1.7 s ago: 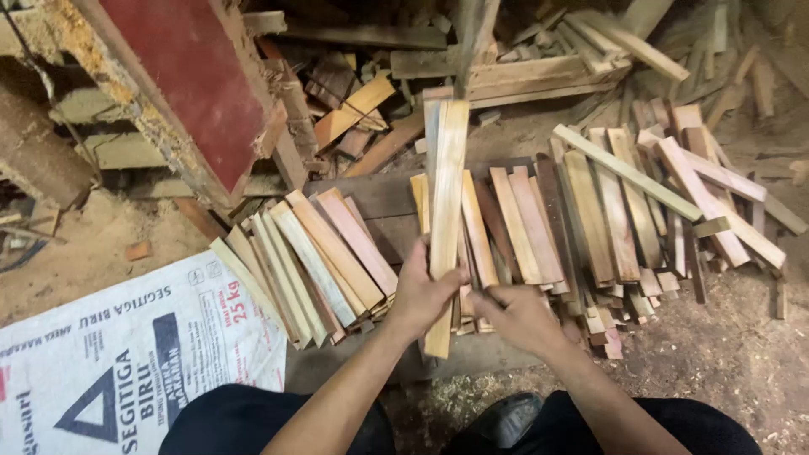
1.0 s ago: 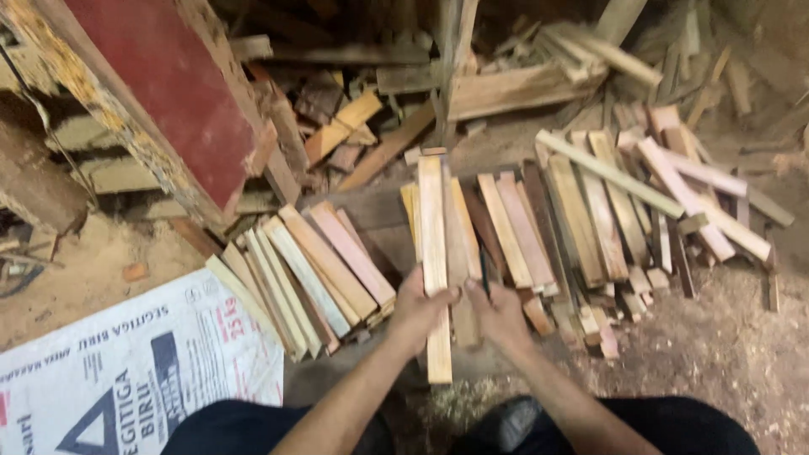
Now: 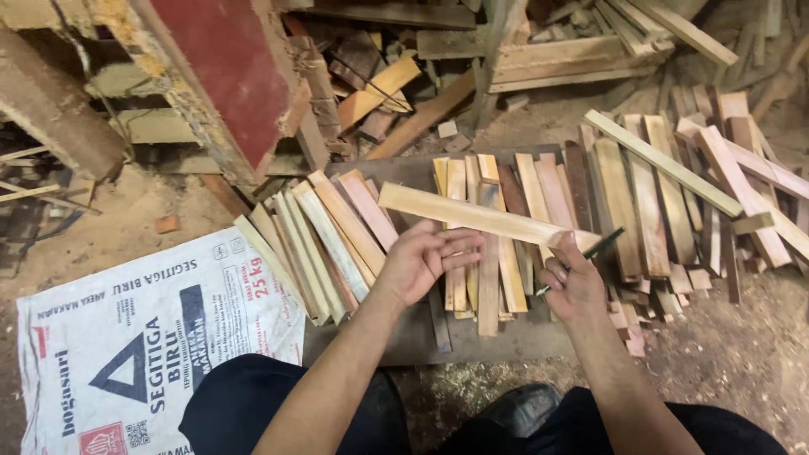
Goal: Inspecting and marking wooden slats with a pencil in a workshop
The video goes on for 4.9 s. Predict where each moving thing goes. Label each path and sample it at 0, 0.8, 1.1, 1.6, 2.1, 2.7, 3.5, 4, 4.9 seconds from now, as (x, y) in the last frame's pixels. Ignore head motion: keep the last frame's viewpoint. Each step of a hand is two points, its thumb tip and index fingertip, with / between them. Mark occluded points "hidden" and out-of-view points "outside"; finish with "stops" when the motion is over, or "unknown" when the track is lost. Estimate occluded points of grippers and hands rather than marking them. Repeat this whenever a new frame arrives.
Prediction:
dark green pencil: (582, 260) (580, 235) (550, 246) (562, 245) (554, 241) (481, 269) (491, 301) (487, 294) (590, 262)
dark-stained template slat with end block: (488, 259) (488, 259) (488, 259) (488, 259) (488, 259) (485, 238) (419, 236) (410, 231) (435, 246)
pale wooden slat: (488, 220) (443, 209) (425, 204) (428, 222) (414, 212) (362, 204) (434, 221) (423, 216) (457, 237)
left hand: (437, 240)/(450, 225) (409, 214)/(404, 184) (417, 216)/(411, 186) (423, 220)/(418, 200) (424, 220)/(414, 206) (370, 201)/(365, 189) (462, 257)/(458, 223) (453, 247)/(448, 217) (478, 274)/(469, 240)
right hand: (570, 232)/(569, 250) (543, 238)/(544, 220) (516, 250)/(516, 245) (515, 246)/(530, 230) (520, 243)/(521, 242) (463, 291)/(491, 291) (475, 282)/(485, 261) (477, 274)/(484, 252) (601, 236)/(543, 223)

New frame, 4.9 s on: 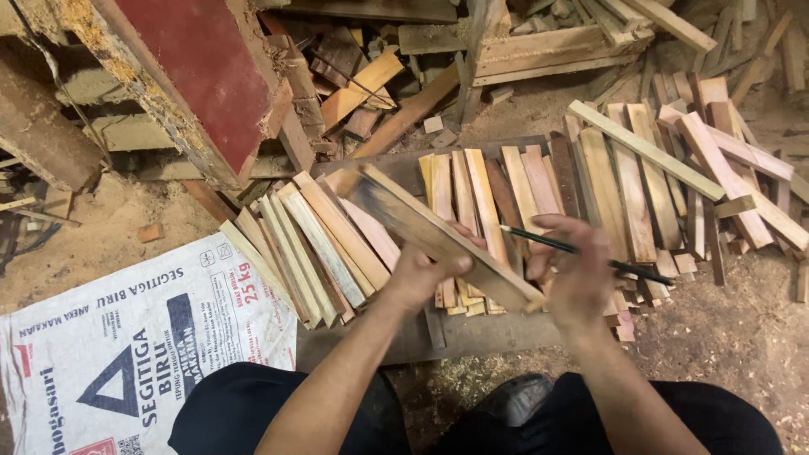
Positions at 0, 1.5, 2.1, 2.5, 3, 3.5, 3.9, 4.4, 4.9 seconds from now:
dark green pencil: (587, 255) (559, 292) (581, 294) (569, 292) (561, 307) (517, 308) (453, 278) (334, 267) (348, 274)
dark-stained template slat with end block: (432, 243) (398, 229) (378, 221) (453, 262) (392, 232) (424, 234) (352, 235) (293, 266) (294, 262)
pale wooden slat: (455, 235) (409, 217) (397, 211) (467, 250) (407, 218) (444, 235) (400, 225) (298, 239) (310, 252)
left hand: (476, 271)/(466, 237) (438, 248)/(431, 216) (401, 226)/(393, 201) (472, 300)/(470, 274) (439, 261)/(433, 224) (426, 246)/(427, 231) (347, 238)/(349, 232) (283, 264)/(282, 259) (282, 260)/(276, 255)
right hand: (597, 229)/(540, 218) (513, 263)/(493, 266) (533, 271)/(516, 278) (519, 253)/(498, 241) (509, 278)/(490, 285) (470, 278)/(469, 271) (419, 261)/(421, 251) (325, 258)/(327, 247) (324, 261)/(328, 257)

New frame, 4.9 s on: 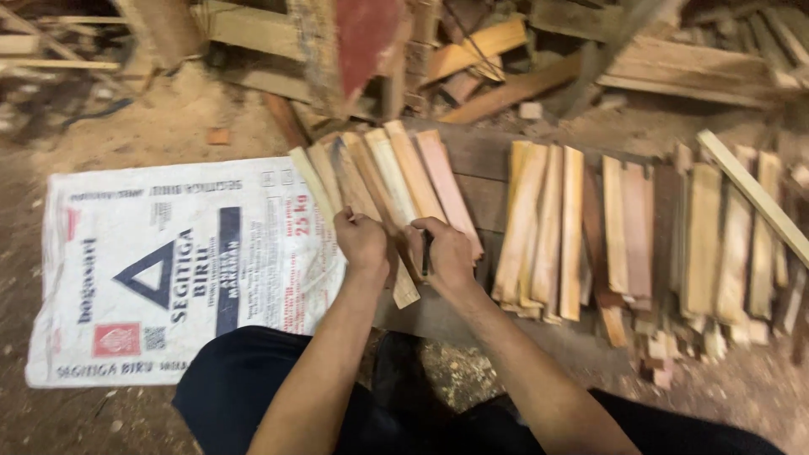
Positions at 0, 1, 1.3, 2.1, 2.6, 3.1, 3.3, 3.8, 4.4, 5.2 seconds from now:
dark green pencil: (426, 253) (590, 297) (606, 294) (584, 329) (575, 327) (580, 331) (580, 333) (681, 348) (667, 341) (663, 343)
dark-stained template slat with end block: (372, 222) (576, 236) (587, 219) (538, 234) (528, 231) (507, 232) (505, 231) (528, 258) (515, 252) (495, 221)
pale peach wooden slat: (521, 222) (532, 225) (547, 188) (546, 232) (538, 223) (517, 216) (512, 215) (542, 244) (526, 242) (494, 203)
left hand: (361, 217)/(354, 209) (520, 290)/(516, 280) (545, 280)/(545, 263) (584, 294)/(580, 247) (566, 287)/(573, 252) (555, 268)/(548, 230) (560, 271)/(553, 233) (564, 320)/(560, 291) (574, 317)/(570, 280) (539, 261)/(534, 216)
right hand: (407, 233)/(410, 229) (555, 287)/(581, 274) (564, 280)/(586, 267) (554, 298)/(585, 273) (552, 309)/(580, 281) (556, 301)/(583, 285) (555, 305)/(578, 292) (641, 296)/(619, 266) (612, 288)/(583, 284) (607, 297)/(593, 288)

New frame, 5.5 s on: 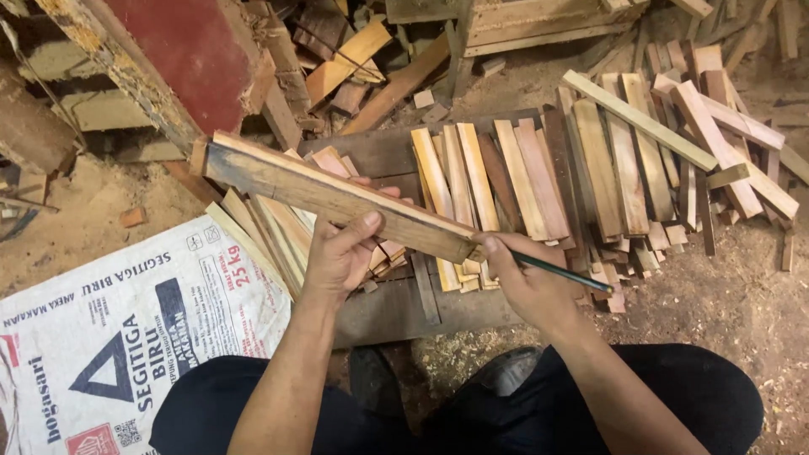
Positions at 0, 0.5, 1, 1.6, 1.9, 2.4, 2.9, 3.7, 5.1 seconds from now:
dark green pencil: (544, 265) (567, 262) (486, 275) (379, 227) (336, 227) (386, 245) (484, 254) (502, 243) (465, 284)
dark-stained template slat with end block: (334, 202) (351, 207) (387, 230) (290, 238) (281, 240) (331, 212) (465, 188) (431, 163) (399, 210)
pale peach wooden slat: (350, 187) (367, 196) (420, 232) (328, 214) (294, 210) (306, 218) stops
yellowish wooden slat: (435, 196) (435, 196) (435, 196) (435, 196) (435, 196) (435, 196) (435, 196) (427, 176) (413, 198)
left hand: (378, 214)/(367, 178) (382, 220)/(376, 183) (407, 236)/(393, 216) (279, 226)/(267, 222) (270, 224)/(260, 221) (328, 210)/(323, 209) (443, 237)/(439, 222) (438, 207)/(423, 187) (451, 262)/(452, 224)
right hand: (486, 241)/(474, 236) (511, 225)/(497, 224) (443, 248)/(443, 240) (355, 227)/(355, 220) (321, 221)/(322, 216) (354, 238)/(359, 221) (477, 240)/(489, 223) (453, 234)/(467, 203) (452, 278)/(460, 238)

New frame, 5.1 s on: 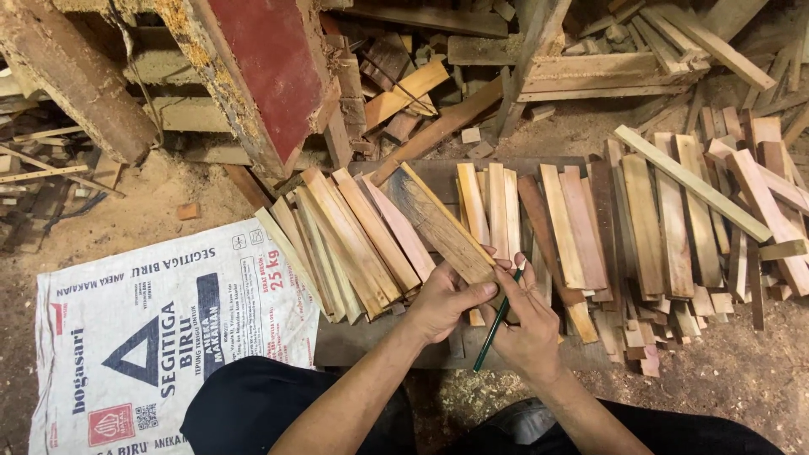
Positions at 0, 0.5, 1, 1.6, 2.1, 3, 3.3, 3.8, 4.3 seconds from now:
dark green pencil: (499, 316) (498, 315) (505, 314) (558, 282) (552, 284) (590, 314) (584, 308) (565, 315) (520, 321)
dark-stained template slat with end block: (442, 234) (440, 233) (414, 224) (458, 261) (443, 243) (407, 220) (398, 218) (394, 221) (428, 247)
yellowish wooden slat: (456, 224) (455, 222) (429, 211) (479, 259) (456, 230) (420, 217) (410, 212) (410, 212) (449, 254)
left hand: (490, 292)/(494, 254) (490, 289)/(492, 252) (462, 255)/(455, 223) (494, 308)/(492, 286) (482, 288)/(477, 274) (450, 253)/(445, 215) (439, 247)/(434, 210) (432, 243)/(428, 213) (461, 262)/(447, 243)
right hand: (485, 307)/(500, 270) (485, 307)/(499, 271) (485, 294)/(505, 276) (533, 232)/(501, 220) (506, 244)/(483, 272) (544, 275)/(521, 282) (539, 282)/(519, 292) (514, 287)/(499, 294) (478, 283)/(473, 283)

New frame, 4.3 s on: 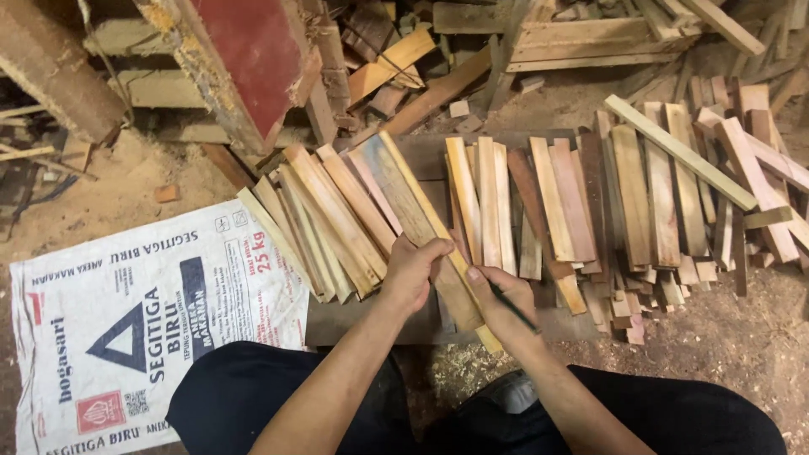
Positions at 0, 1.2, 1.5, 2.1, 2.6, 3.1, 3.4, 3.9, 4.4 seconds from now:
dark green pencil: (512, 307) (433, 243) (491, 272) (492, 279) (569, 282) (521, 288) (549, 276) (508, 299) (501, 304)
dark-stained template slat with end block: (420, 234) (377, 209) (465, 208) (466, 213) (509, 198) (479, 205) (522, 177) (447, 226) (435, 244)
yellowish wooden slat: (441, 240) (361, 196) stops
cream wooden slat: (488, 209) (488, 209) (488, 209) (488, 209) (450, 222) (436, 210) (451, 223) (458, 227) (449, 227)
left hand: (453, 249)/(439, 229) (377, 209)/(376, 201) (453, 243)/(449, 226) (453, 251)/(451, 240) (459, 220)/(457, 219) (464, 253)/(462, 230) (461, 235)/(460, 228) (495, 265)/(493, 230) (485, 274)/(491, 239)
right hand: (470, 270)/(465, 270) (401, 223)/(401, 219) (464, 260)/(479, 249) (488, 270)/(499, 248) (510, 281)/(519, 244) (493, 273)/(522, 242) (533, 257)/(554, 238) (483, 285)/(502, 254) (484, 294)/(499, 262)

